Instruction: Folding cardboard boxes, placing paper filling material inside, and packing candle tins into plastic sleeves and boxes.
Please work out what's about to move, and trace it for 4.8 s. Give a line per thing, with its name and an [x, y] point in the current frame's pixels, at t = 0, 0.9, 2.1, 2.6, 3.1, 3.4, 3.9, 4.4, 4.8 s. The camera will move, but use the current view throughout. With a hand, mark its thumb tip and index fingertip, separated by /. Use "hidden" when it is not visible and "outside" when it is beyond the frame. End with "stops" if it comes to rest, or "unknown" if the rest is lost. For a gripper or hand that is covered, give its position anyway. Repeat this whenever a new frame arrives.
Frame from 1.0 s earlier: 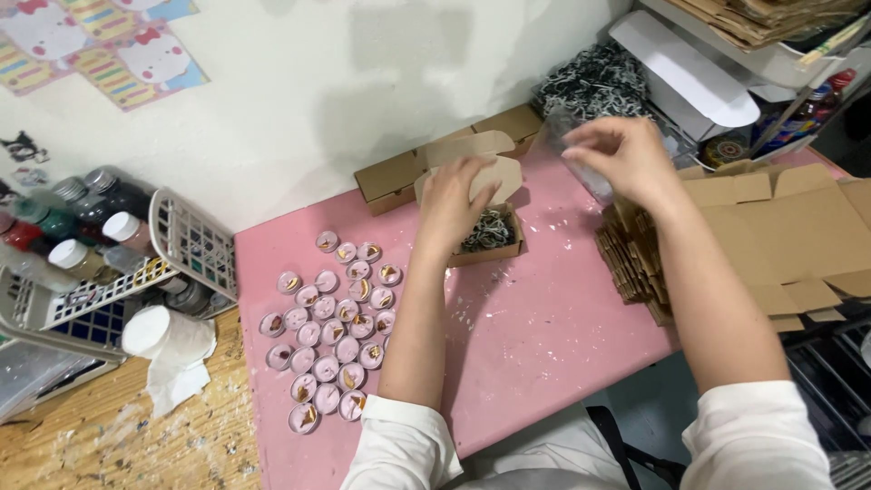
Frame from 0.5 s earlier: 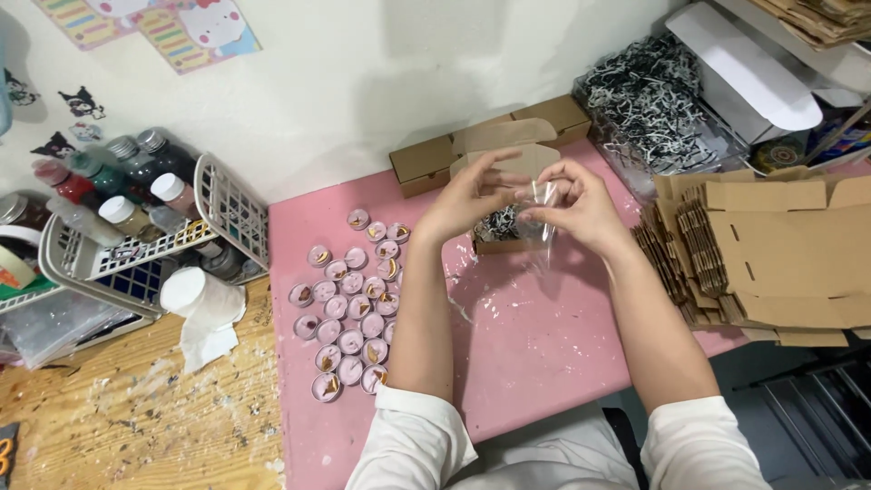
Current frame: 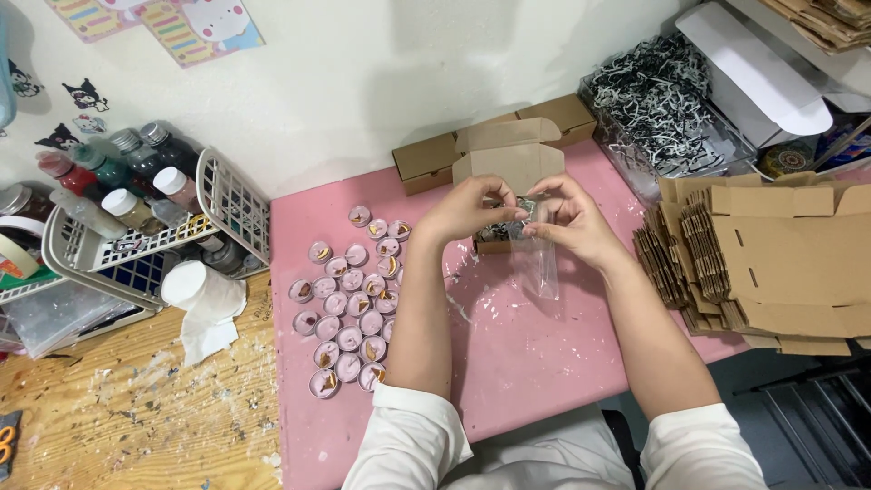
clear plastic sleeve: [539, 248] [514, 249] [431, 232] [478, 274] [500, 274] [499, 274] [497, 227] [514, 204] [506, 222]
pink candle tin: hidden hidden [422, 312] [513, 205] [506, 231] [506, 239] [495, 222] [514, 208] [505, 226]
left hand: [520, 217]/[510, 212] [514, 208]/[511, 203] [434, 193]/[425, 188] [473, 244]/[475, 240] [501, 257]/[500, 251] [501, 254]/[498, 247] [486, 196]/[484, 192] [477, 201]/[479, 197] [474, 223]/[469, 224]
right hand: [530, 230]/[533, 195] [526, 220]/[521, 207] [427, 330]/[426, 300] [520, 226]/[516, 185] [521, 240]/[507, 214] [517, 241]/[506, 232] [522, 246]/[511, 227] [550, 194]/[553, 178] [533, 213]/[544, 192]

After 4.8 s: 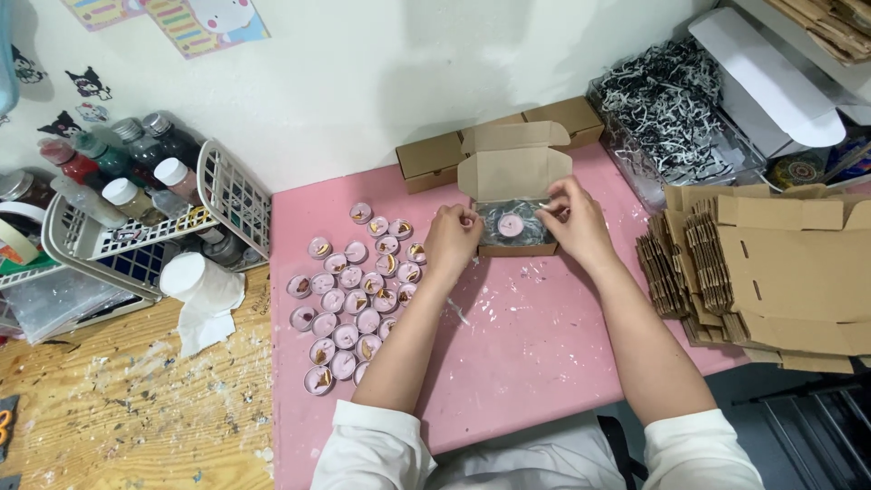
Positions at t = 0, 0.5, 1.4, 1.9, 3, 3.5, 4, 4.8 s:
small brown cardboard box with paper filling: [516, 227] [514, 233] [513, 195] [517, 199] [510, 188] [508, 186] [512, 193] [514, 199]
clear plastic sleeve: [512, 222] [510, 231] [513, 189] hidden hidden hidden hidden hidden
pink candle tin: [510, 226] [512, 238] [507, 195] hidden hidden hidden hidden hidden
left hand: [479, 221]/[474, 223] [494, 223]/[469, 205] [496, 209]/[456, 178] [496, 209]/[465, 165] [490, 207]/[454, 160] [487, 204]/[454, 164] [494, 209]/[457, 160] [494, 210]/[466, 174]
right hand: [540, 213]/[552, 192] [524, 238]/[528, 234] [551, 202]/[556, 169] [536, 231]/[569, 163] [532, 209]/[579, 155] [530, 211]/[568, 161] [533, 215]/[580, 161] [535, 220]/[558, 194]

